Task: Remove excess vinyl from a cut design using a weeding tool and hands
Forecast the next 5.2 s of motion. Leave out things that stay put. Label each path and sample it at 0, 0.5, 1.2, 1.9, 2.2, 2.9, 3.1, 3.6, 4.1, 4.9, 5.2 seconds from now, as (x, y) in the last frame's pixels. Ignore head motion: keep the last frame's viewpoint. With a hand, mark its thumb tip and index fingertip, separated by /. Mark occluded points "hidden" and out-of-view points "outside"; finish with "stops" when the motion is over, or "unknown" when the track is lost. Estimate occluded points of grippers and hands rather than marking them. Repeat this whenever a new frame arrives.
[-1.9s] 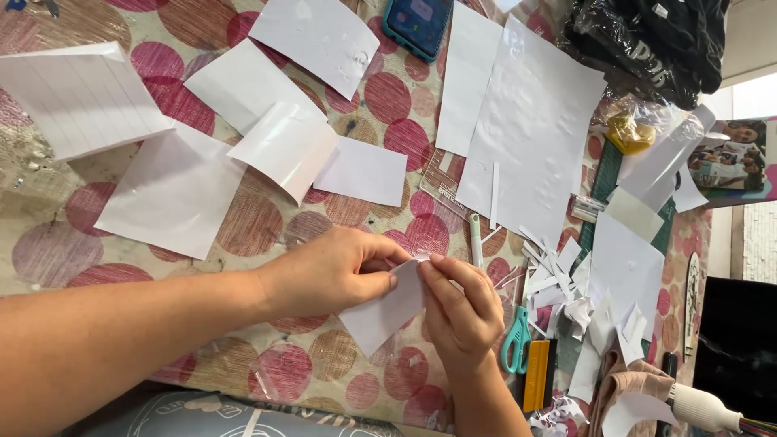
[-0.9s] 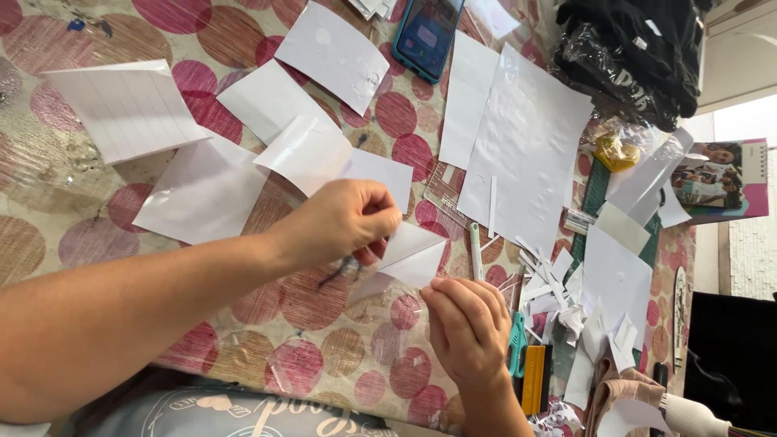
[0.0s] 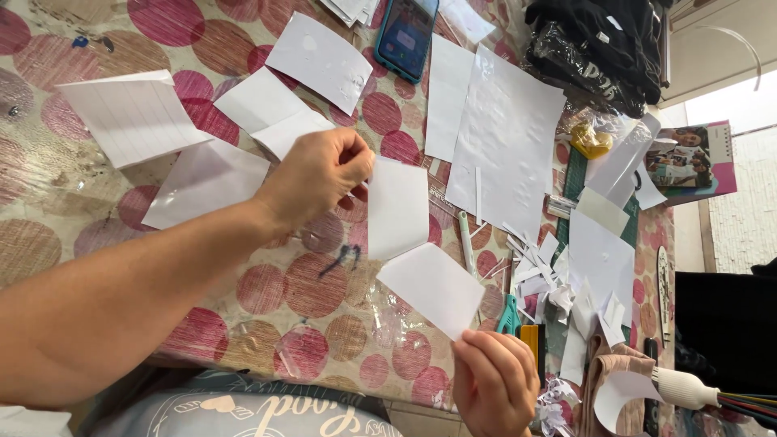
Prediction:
small white cut vinyl piece: (432, 288) (459, 361) (405, 298) (407, 300) (402, 296) (396, 304) (392, 303) (399, 279) (403, 272) (395, 295) (388, 292)
small translucent backing sheet: (397, 208) (366, 158) (401, 186) (503, 198) (499, 176) stops
left hand: (377, 157)/(367, 176) (353, 117)/(353, 131) (374, 134)/(374, 149) (404, 258)/(412, 240) (379, 264)/(386, 260) (390, 277)/(388, 261) (388, 274)/(388, 258) (398, 250)/(400, 242) (403, 242)/(405, 230) (394, 260)/(408, 241) (404, 246)/(408, 232)
right hand: (456, 348)/(458, 345) (508, 360)/(518, 358) (365, 347)/(372, 329) (521, 203)/(539, 189) (528, 181)/(549, 166) (404, 287)/(404, 256) (400, 286)/(403, 258) (428, 277)/(429, 245) (429, 274)/(431, 246) (417, 269)/(416, 247) (414, 267)/(414, 260)

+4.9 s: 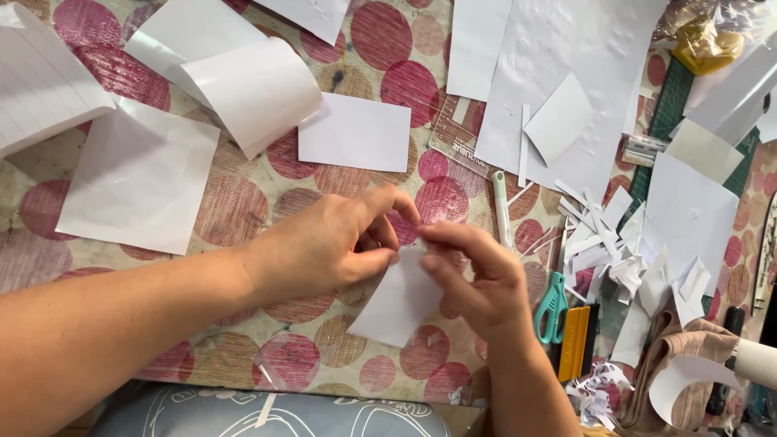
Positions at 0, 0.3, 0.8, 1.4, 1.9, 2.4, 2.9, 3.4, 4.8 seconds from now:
small white cut vinyl piece: (396, 301) (385, 300) (375, 308) (369, 306) (367, 311) (366, 310) (362, 320) (362, 310) (365, 306)
left hand: (393, 258)/(414, 231) (405, 242)/(413, 218) (400, 255)/(410, 222) (394, 253)/(398, 223) (394, 256)/(401, 229) (395, 255)/(397, 226) (393, 261)/(397, 237) (393, 247)/(394, 225) (390, 242)/(383, 219)
right hand: (427, 263)/(426, 234) (424, 261)/(422, 253) (412, 265)/(406, 256) (429, 261)/(418, 250) (406, 263)/(408, 260) (406, 263)/(412, 257) (406, 270)/(407, 267) (409, 261)/(414, 251) (406, 268)/(408, 266)

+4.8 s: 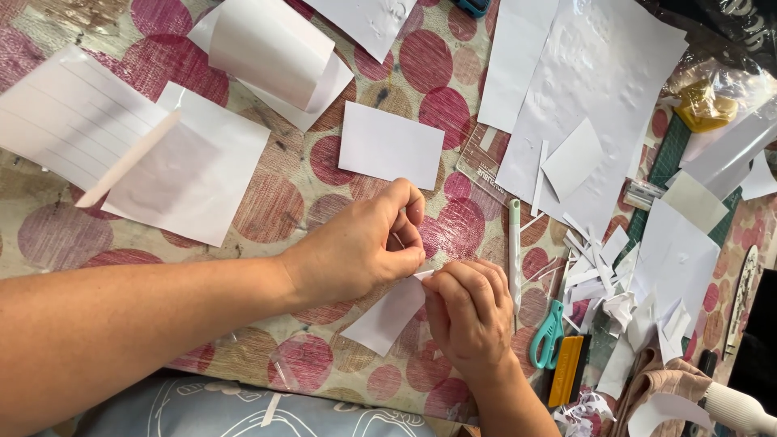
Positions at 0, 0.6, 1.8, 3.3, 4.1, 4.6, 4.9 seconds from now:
left hand: (418, 254)/(415, 232) (415, 245)/(407, 226) (413, 254)/(421, 229) (405, 254)/(388, 262) (395, 248)/(389, 260) (392, 256)/(382, 268) (392, 253)/(382, 267)
right hand: (429, 281)/(431, 279) (429, 282)/(430, 278) (428, 287)/(426, 281) (428, 292)/(407, 268) (420, 282)/(413, 270) (421, 295)/(418, 282) (421, 308)/(416, 292)

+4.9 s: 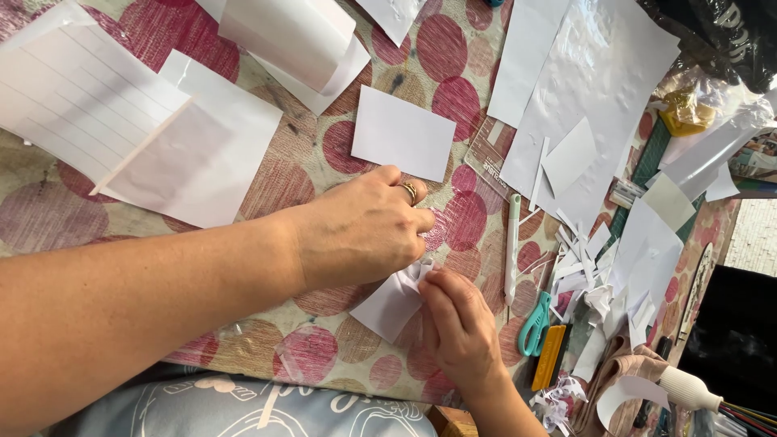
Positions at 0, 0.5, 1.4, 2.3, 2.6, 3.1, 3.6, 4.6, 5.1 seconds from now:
small white cut vinyl piece: (391, 302) (390, 306) (386, 309) (411, 291) (421, 287) (422, 291) (428, 287) stops
white pen-style weeding tool: hidden hidden hidden (510, 250) (508, 346) stops
left hand: (402, 243)/(390, 257) (393, 250)/(382, 259) (390, 248)/(380, 259) (396, 272)/(398, 252) (397, 253)/(404, 245) (396, 267)/(418, 229) (416, 268)/(402, 260) stops
right hand: (429, 298)/(424, 283) (415, 298)/(414, 281) (424, 301)/(403, 279) (510, 276)/(517, 256) (494, 335)/(490, 322) (475, 317)/(466, 309) (465, 316)/(456, 307) stops

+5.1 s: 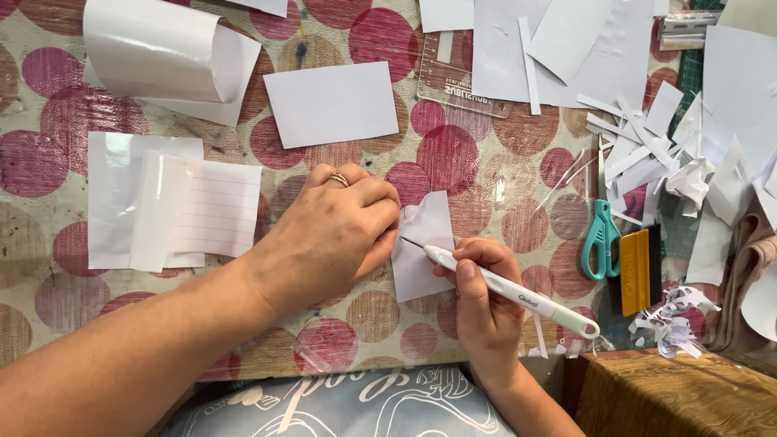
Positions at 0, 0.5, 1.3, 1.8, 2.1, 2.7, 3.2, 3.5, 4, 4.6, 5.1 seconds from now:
white pen-style weeding tool: (505, 288) (507, 288) (523, 265) (538, 256) (556, 284) (448, 265) (453, 270) (458, 273) (464, 275) (472, 275) (492, 242)
left hand: (398, 231)/(385, 229) (401, 235)/(390, 232) (397, 254)/(388, 239) (385, 245)/(379, 250) (385, 237)/(383, 249) (385, 245)/(376, 256) (383, 245)/(372, 256) (381, 243)/(375, 254) (378, 244)/(370, 258) (398, 244)/(375, 251) (402, 231)/(411, 217)
right hand: (466, 264)/(458, 259) (467, 265)/(460, 259) (501, 249)/(490, 241) (545, 246)/(522, 218) (508, 253)/(526, 242) (431, 255)/(421, 253) (437, 261)/(426, 258) (440, 263)/(432, 261) (447, 266)/(441, 267) (448, 272)/(446, 261) (466, 223)/(465, 221)

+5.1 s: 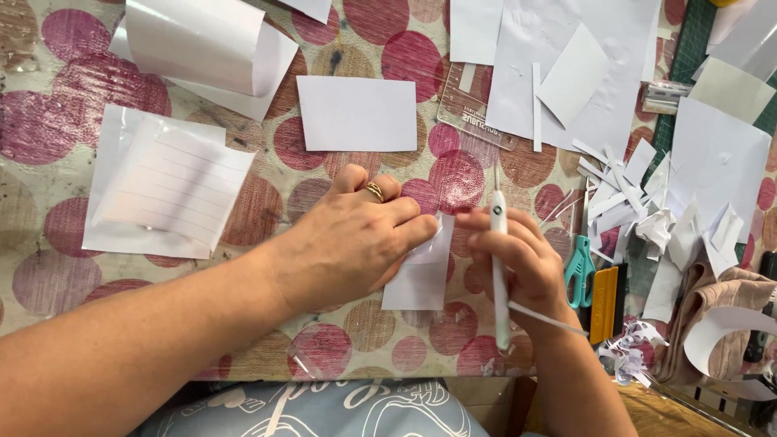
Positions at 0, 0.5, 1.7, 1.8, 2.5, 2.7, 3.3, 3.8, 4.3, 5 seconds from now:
white pen-style weeding tool: (499, 267) (471, 250) (491, 286) (491, 287) (487, 309) (483, 314) (495, 317) (474, 297) (478, 300) (485, 312)
left hand: (414, 247)/(423, 234) (411, 245)/(418, 251) (399, 254)/(413, 245) (402, 255)/(415, 245) (404, 253)/(416, 242) (409, 256)/(430, 236) (410, 268)/(431, 227) (407, 268)/(428, 229) (401, 267)/(428, 231) (397, 266)/(426, 236)
right hand: (476, 246)/(476, 244) (449, 246)/(450, 232) (475, 257)/(476, 271) (472, 258)/(478, 272) (467, 279)/(474, 289) (457, 285)/(472, 295) (461, 295)/(478, 302) (441, 286)/(446, 277) (458, 287)/(467, 292) (467, 296)/(476, 306)

